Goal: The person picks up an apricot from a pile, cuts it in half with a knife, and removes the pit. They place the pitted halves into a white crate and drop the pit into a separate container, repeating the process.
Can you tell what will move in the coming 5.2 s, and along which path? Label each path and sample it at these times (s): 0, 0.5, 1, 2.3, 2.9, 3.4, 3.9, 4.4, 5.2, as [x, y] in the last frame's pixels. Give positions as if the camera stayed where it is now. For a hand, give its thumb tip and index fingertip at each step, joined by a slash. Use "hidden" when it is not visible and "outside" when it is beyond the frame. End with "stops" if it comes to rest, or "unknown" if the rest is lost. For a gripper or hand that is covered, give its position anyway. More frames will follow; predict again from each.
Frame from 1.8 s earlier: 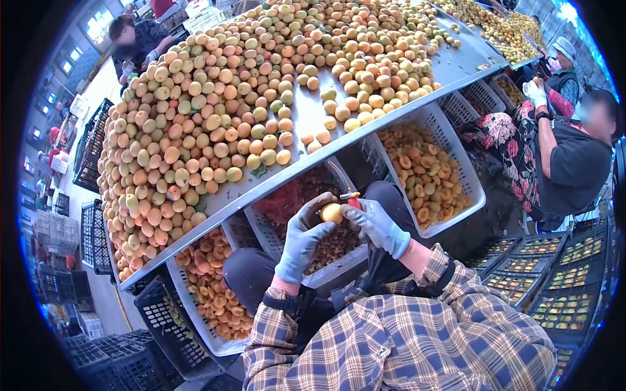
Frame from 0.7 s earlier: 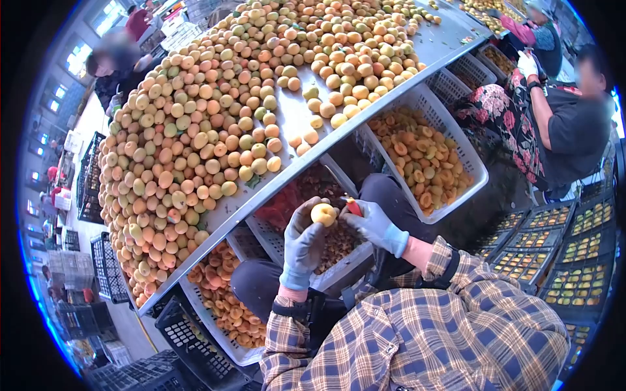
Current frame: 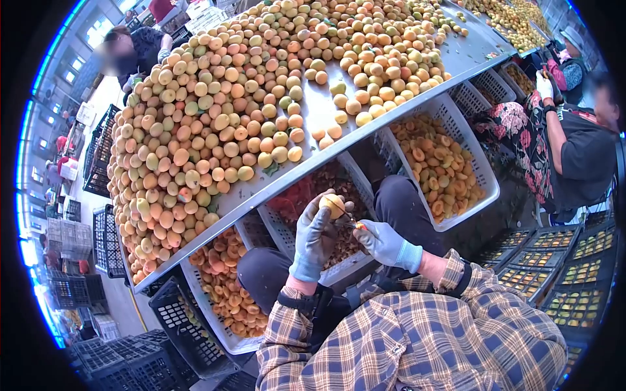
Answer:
red-handled curved knife: [354, 223] [341, 213] [349, 217] [351, 212] [352, 223] [352, 226] [354, 212] stops
yellow apricot: [332, 206] [326, 203] [337, 206] [341, 206] [340, 209] [336, 207] [342, 206] [336, 206] [356, 221]
left hand: [325, 208]/[331, 191] [311, 203]/[326, 197] [321, 203]/[339, 199] [335, 203]/[345, 202] [329, 201]/[347, 204] [325, 203]/[343, 204] [332, 199]/[347, 201] [321, 200]/[341, 203] [346, 207]/[365, 215]
right hand: [354, 233]/[357, 236] [339, 223]/[342, 225] [347, 226]/[350, 229] [349, 224]/[347, 232] [351, 231]/[354, 231] [353, 235]/[356, 235] [350, 223]/[351, 233] [345, 226]/[348, 226] [352, 232]/[352, 208]

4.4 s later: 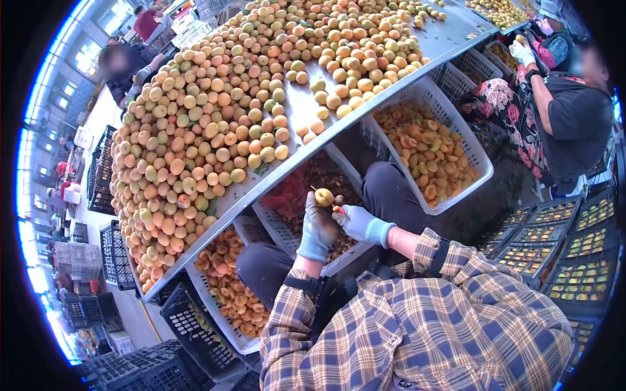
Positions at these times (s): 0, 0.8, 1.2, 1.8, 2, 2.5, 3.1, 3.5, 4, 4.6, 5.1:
red-handled curved knife: [335, 206] [332, 201] [324, 194] [331, 194] [349, 153] [365, 167] [348, 194] [364, 156] [369, 154] [329, 206] [323, 197]
yellow apricot: [324, 197] [339, 208] [324, 199] [314, 207] [323, 207] [338, 217] [336, 220] [338, 218] [339, 223] [324, 216] [276, 256]
left hand: [308, 193]/[328, 194] [329, 195]/[348, 202] [311, 196]/[330, 195] [303, 197]/[323, 187] [307, 196]/[328, 188] [321, 197]/[348, 203] [324, 207]/[345, 203] [324, 199]/[344, 204] [329, 199]/[349, 208] [306, 195]/[331, 199] [256, 242]/[279, 236]
right hand: [334, 215]/[337, 215] [335, 218]/[332, 195] [318, 202]/[321, 194] [325, 201]/[316, 187] [342, 169]/[327, 164] [337, 171]/[335, 184] [322, 198]/[327, 198] [341, 160]/[338, 176] [354, 150]/[352, 171] [329, 216]/[333, 201] [316, 210]/[312, 204]

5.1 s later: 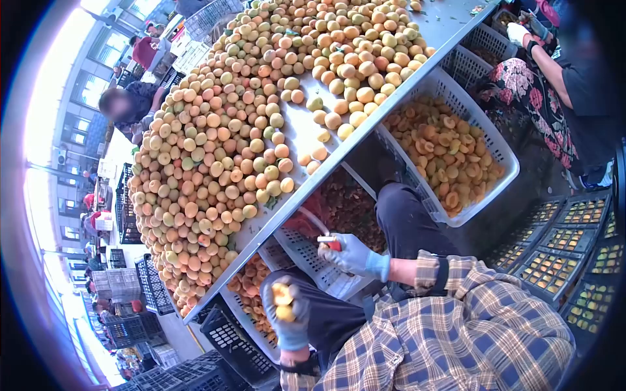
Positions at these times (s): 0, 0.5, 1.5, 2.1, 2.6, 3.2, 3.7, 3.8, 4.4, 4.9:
red-handled curved knife: [327, 238] [342, 197] [352, 186] [357, 254] [355, 274] [352, 280] [354, 266] [359, 270] [358, 266] [357, 261]
orange apricot: hidden hidden [315, 146] [339, 254] [329, 272] [328, 273] [340, 268] [335, 265] [336, 265] [343, 258]
left hand: [265, 289]/[285, 282] [261, 227]/[254, 215] [322, 151]/[320, 143] [325, 256]/[342, 246] [323, 277]/[326, 257] [323, 280]/[321, 259] [337, 273]/[340, 260] [326, 268]/[339, 259] [321, 265]/[341, 261] [330, 262]/[344, 251]
right hand: [319, 253]/[317, 245] [333, 211]/[334, 202] [346, 192]/[345, 186] [360, 267]/[361, 267] [353, 285]/[360, 279] [353, 291]/[363, 287] [356, 279]/[362, 272] [357, 280]/[364, 274] [355, 274]/[362, 269] [357, 269]/[365, 262]

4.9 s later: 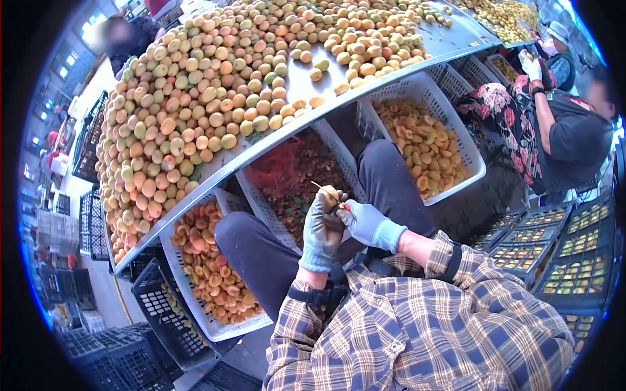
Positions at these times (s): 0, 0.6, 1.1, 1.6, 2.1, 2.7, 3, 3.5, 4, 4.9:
red-handled curved knife: [339, 203] [339, 203] [334, 207] [339, 194] [355, 182] [340, 190] [355, 179] [347, 183] [302, 202] [345, 128]
orange apricot: [328, 195] [330, 198] [325, 201] [342, 203] [328, 202] [334, 208] [334, 204] [336, 210] [215, 252] hidden
left hand: [313, 196]/[328, 189] [320, 195]/[335, 194] [307, 198]/[335, 197] [329, 201]/[350, 199] [301, 199]/[317, 187] [334, 201]/[336, 188] [350, 211]/[335, 188] [354, 218]/[336, 192] [218, 252]/[209, 228] [318, 94]/[320, 80]
right hand: [341, 211]/[347, 209] [340, 213]/[344, 214] [336, 216]/[343, 215] [344, 219]/[341, 191] [346, 202]/[334, 193] [339, 205]/[340, 199] [347, 190]/[345, 191] [343, 206]/[344, 206] [307, 214]/[303, 213] [342, 131]/[339, 138]

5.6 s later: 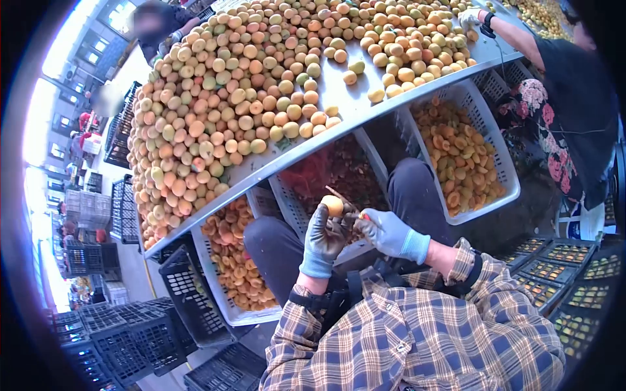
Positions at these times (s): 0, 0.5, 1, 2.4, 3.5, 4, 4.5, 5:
red-handled curved knife: [357, 211] [355, 232] [358, 228] [357, 223] [356, 217] [355, 213] [348, 222] [356, 212]
orange apricot: [332, 205] [329, 216] [341, 216] [348, 213] [346, 210] [358, 221] [352, 228] [348, 221]
left hand: [321, 207]/[335, 199] [315, 217]/[331, 205] [329, 214]/[344, 207] [332, 206]/[356, 207] [331, 204]/[355, 206] [339, 214]/[363, 211] [345, 218]/[359, 218] [334, 216]/[353, 216]
right hand: [356, 224]/[360, 226] [352, 243]/[362, 240] [356, 237]/[364, 239] [356, 232]/[366, 233] [354, 225]/[362, 223] [359, 236]/[361, 210] [349, 237]/[349, 213] [350, 229]/[349, 205]

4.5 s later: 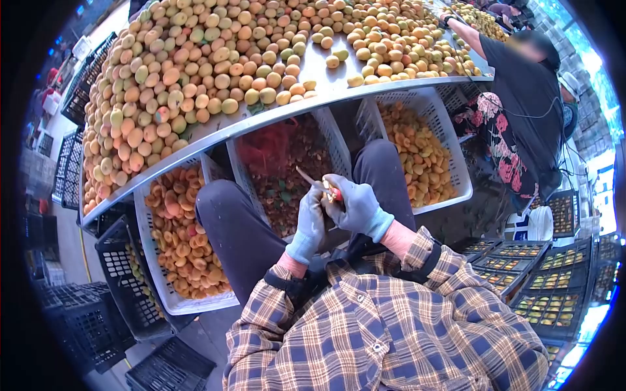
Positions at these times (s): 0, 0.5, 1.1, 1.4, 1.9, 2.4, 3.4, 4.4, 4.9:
red-handled curved knife: [326, 187] [338, 174] [347, 204] [342, 199] [337, 194] [337, 195] [330, 204] [332, 186] [318, 169]
orange apricot: [328, 195] [328, 183] [325, 182] [328, 185] [322, 182] [330, 183] [315, 185] [336, 196] [314, 187]
left hand: [319, 186]/[333, 187] [313, 178]/[331, 181] [322, 185]/[324, 170] [327, 187]/[324, 173] [308, 173]/[329, 179] [327, 183]/[338, 176] [303, 178]/[325, 181] [326, 182]/[345, 189] [304, 187]/[319, 194]
right hand: [325, 203]/[328, 176] [331, 190]/[329, 168] [346, 214]/[352, 217] [341, 209]/[343, 211] [336, 205]/[337, 211] [336, 205]/[336, 209] [328, 212]/[332, 215] [334, 205]/[336, 181] [313, 179]/[320, 179]

